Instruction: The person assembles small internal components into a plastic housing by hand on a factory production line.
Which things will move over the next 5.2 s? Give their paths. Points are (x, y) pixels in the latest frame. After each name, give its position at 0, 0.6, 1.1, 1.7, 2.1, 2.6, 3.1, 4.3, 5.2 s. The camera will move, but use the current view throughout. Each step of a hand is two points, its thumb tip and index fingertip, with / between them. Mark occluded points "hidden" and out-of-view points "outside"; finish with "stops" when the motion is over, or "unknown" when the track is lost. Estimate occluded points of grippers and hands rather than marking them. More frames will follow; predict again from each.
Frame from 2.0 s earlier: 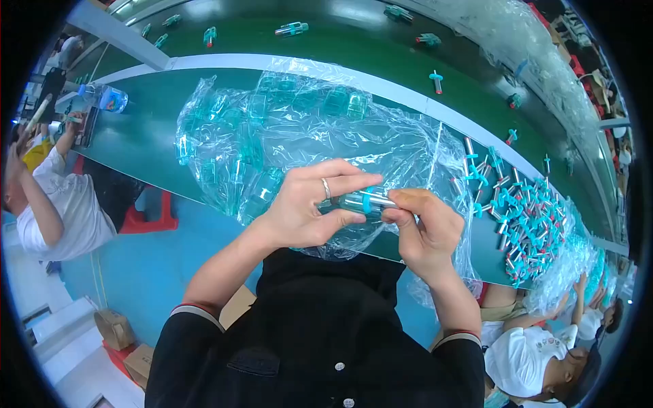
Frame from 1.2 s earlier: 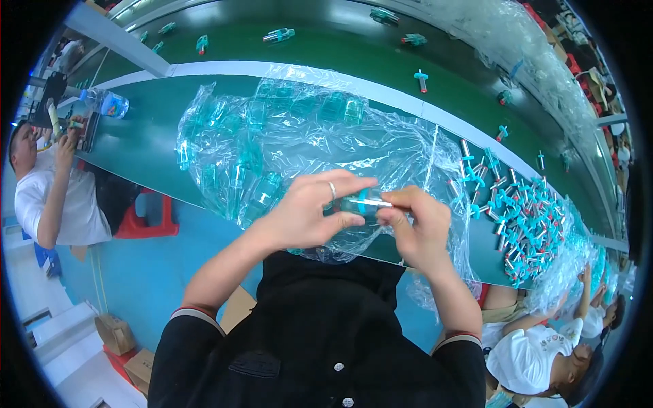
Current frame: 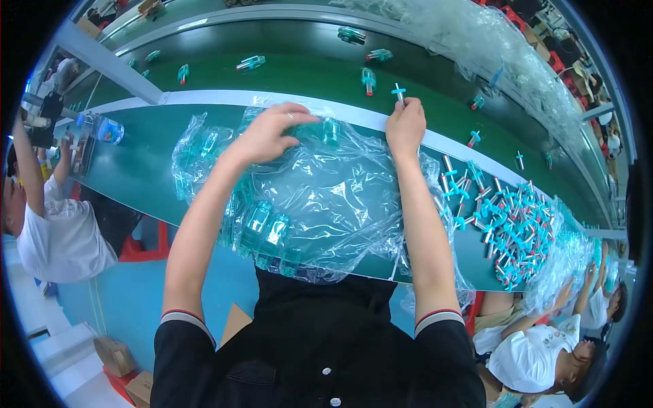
clear teal plastic housing: hidden hidden (285, 117) (251, 73) (329, 110) (345, 112) (345, 114) (342, 118) (339, 117)
metal shaft with teal disc: (399, 94) (394, 95) (398, 98) (397, 95) (385, 90) (369, 106) (366, 113) (354, 117) (350, 117)
left hand: (294, 141)/(316, 120) (298, 163)/(324, 139) (293, 138)/(309, 125) (239, 72)/(259, 56) (345, 116)/(333, 100) (348, 124)/(350, 94) (347, 123)/(343, 99) (349, 130)/(345, 104) (344, 129)/(345, 105)
right hand: (398, 104)/(405, 102) (395, 105)/(400, 103) (397, 108)/(401, 107) (398, 104)/(400, 98) (391, 97)/(391, 88) (379, 104)/(378, 104) (376, 111)/(375, 110) (362, 115)/(364, 115) (362, 118)/(362, 115)

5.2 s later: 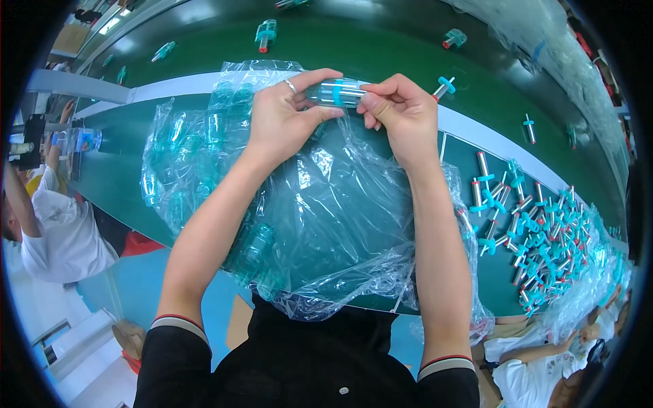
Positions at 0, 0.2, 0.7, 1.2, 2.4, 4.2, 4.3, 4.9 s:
clear teal plastic housing: (333, 94) (334, 97) (332, 88) (299, 22) stops
metal shaft with teal disc: (347, 94) (346, 97) (344, 88) (304, 30) stops
clear teal plastic housing: hidden hidden hidden (316, 109) (309, 57) (335, 85) stops
metal shaft with teal disc: (443, 89) (443, 89) (443, 89) hidden (363, 59) (336, 86) (338, 86) (342, 89)
left hand: (338, 112)/(338, 77) (332, 115)/(336, 80) (337, 109)/(340, 71) (324, 133)/(309, 96) (309, 62)/(286, 44) (344, 96)/(329, 70) (344, 96)/(330, 70) (347, 104)/(330, 78)
right hand: (364, 96)/(363, 92) (361, 99)/(363, 95) (358, 94)/(364, 78) (402, 79)/(423, 74) (389, 74)/(388, 62) (365, 94)/(364, 84) (368, 92)/(366, 84) (370, 94)/(366, 89)

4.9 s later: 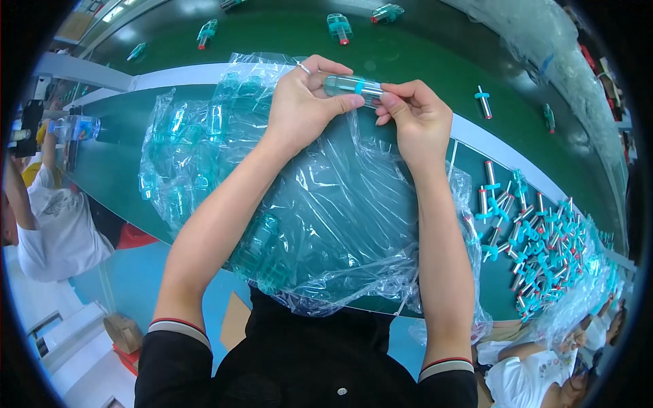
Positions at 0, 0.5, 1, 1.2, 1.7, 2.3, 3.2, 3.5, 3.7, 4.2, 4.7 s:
clear teal plastic housing: (347, 87) (345, 87) (391, 63) stops
metal shaft with teal disc: (368, 89) (383, 96) (140, 169) stops
metal shaft with teal disc: (484, 102) (484, 102) (467, 88) (463, 85) (482, 67) (614, 125) (249, 230) (250, 223) (250, 223) (254, 224) (341, 183)
left hand: (360, 104)/(343, 75) (361, 103)/(345, 73) (269, 29)/(256, 17) (140, 27)/(151, 15) (264, 242)/(257, 212) (279, 243)/(269, 209) (263, 252)/(252, 239) (237, 241)/(222, 239) (260, 280)/(259, 261) (253, 295)/(242, 287) (288, 220)/(278, 176)
right hand: (384, 95)/(380, 89) (380, 95)/(377, 90) (441, 81)/(461, 69) (453, 93)/(472, 84) (472, 79)/(479, 67) (615, 140)/(605, 113) (307, 186)/(307, 170) (310, 183)/(310, 166) (311, 181)/(309, 162) (311, 178)/(311, 162) (378, 145)/(364, 138)

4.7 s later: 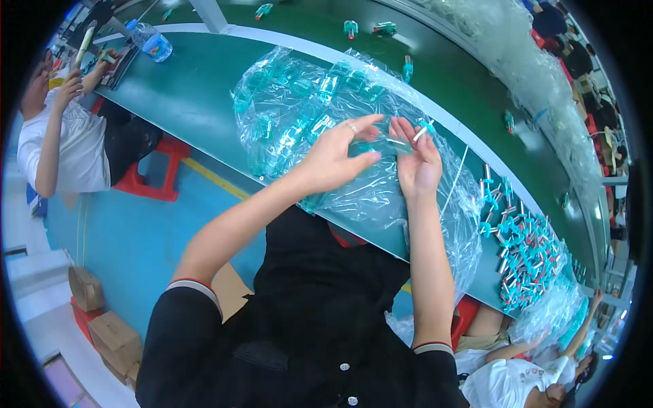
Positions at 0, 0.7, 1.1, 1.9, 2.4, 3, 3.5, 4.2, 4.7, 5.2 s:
clear teal plastic housing: hidden (306, 195) (404, 156) (424, 149) (437, 156) (447, 161) (453, 168) (464, 181) (464, 187) (459, 195)
metal shaft with teal disc: (422, 131) (415, 124) (440, 131) (493, 177) (467, 156) (477, 160) (489, 159) (490, 176) (488, 183) (481, 193)
left hand: (372, 154)/(377, 123) (284, 208)/(271, 199) (392, 186)/(404, 157) (398, 178)/(401, 118) (403, 200)/(420, 165) (409, 209)/(433, 176) (408, 215)/(439, 184) (409, 237)/(434, 203) stops
right hand: (426, 134)/(417, 128) (406, 136)/(409, 131) (427, 139)/(426, 134) (458, 207)/(461, 195) (436, 196)/(439, 187) (441, 207)/(445, 197) (435, 214)/(443, 202) (436, 232)/(445, 225) (434, 233)/(441, 229) (424, 235)/(435, 228)

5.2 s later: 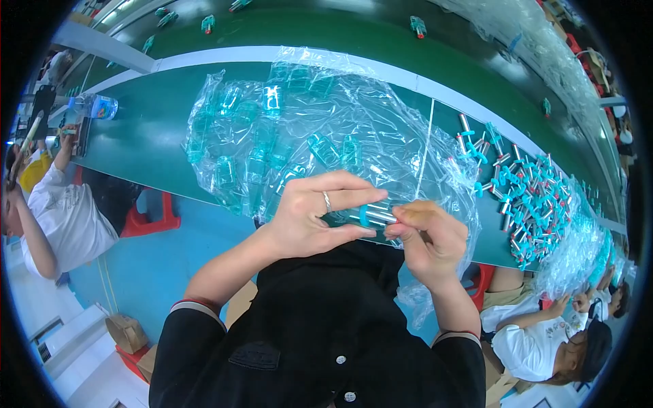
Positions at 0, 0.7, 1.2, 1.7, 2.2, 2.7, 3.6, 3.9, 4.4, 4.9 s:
clear teal plastic housing: (357, 215) (433, 128) (413, 22) stops
metal shaft with teal disc: (375, 216) (446, 131) (425, 33) stops
clear teal plastic housing: (351, 153) (351, 153) (350, 145) (333, 170) (310, 145) (324, 162) (329, 181) (331, 183) (403, 80) (395, 32)
metal shaft with teal disc: hidden hidden hidden (393, 120) (369, 143) (356, 160) (350, 179) (350, 181) (419, 91) (408, 36)
clear plastic bag of teal housings: (322, 145) (322, 145) (322, 145) (322, 145) (322, 145) (322, 145) (322, 145) (322, 145) (322, 145) (342, 147)
left hand: (368, 232)/(383, 193) (331, 151)/(331, 104) (360, 162)/(356, 135) (341, 184)/(346, 162) (324, 160)/(321, 127) (339, 180)/(343, 144) (348, 198)/(356, 164) (349, 199)/(359, 167) (279, 162)/(268, 137) (262, 163)/(244, 152)
right hand: (387, 224)/(396, 215) (450, 139)/(453, 133) (464, 121)/(473, 118) (398, 123)/(396, 119) (387, 152)/(386, 140) (376, 166)/(374, 157) (372, 184)/(370, 176) (373, 186)/(369, 180) (431, 110)/(433, 97) (371, 149)/(375, 127)

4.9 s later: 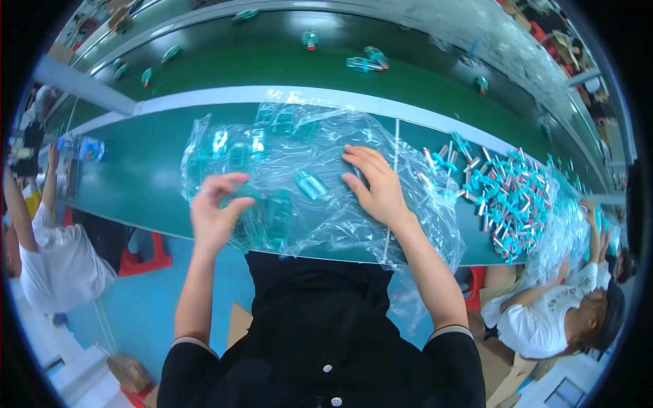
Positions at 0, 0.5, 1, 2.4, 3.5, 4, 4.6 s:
clear teal plastic housing: hidden hidden (176, 164) (354, 187) (346, 199) (344, 199) (343, 207)
metal shaft with teal disc: hidden hidden hidden (402, 170) (378, 196) (372, 197) (367, 204)
clear plastic bag of teal housings: (318, 178) (340, 184) (308, 181) (287, 178) stops
left hand: (248, 201)/(231, 191) (263, 198)/(258, 172) (182, 173)/(178, 148) (355, 207)/(358, 170) (361, 216)/(362, 181) (354, 214)/(354, 180) (352, 222)/(356, 188)
right hand: (346, 176)/(348, 155) (483, 141)/(485, 133) (478, 164)/(479, 157) (414, 176)/(413, 164) (387, 207)/(387, 192) (382, 205)/(380, 193) (384, 211)/(383, 201)

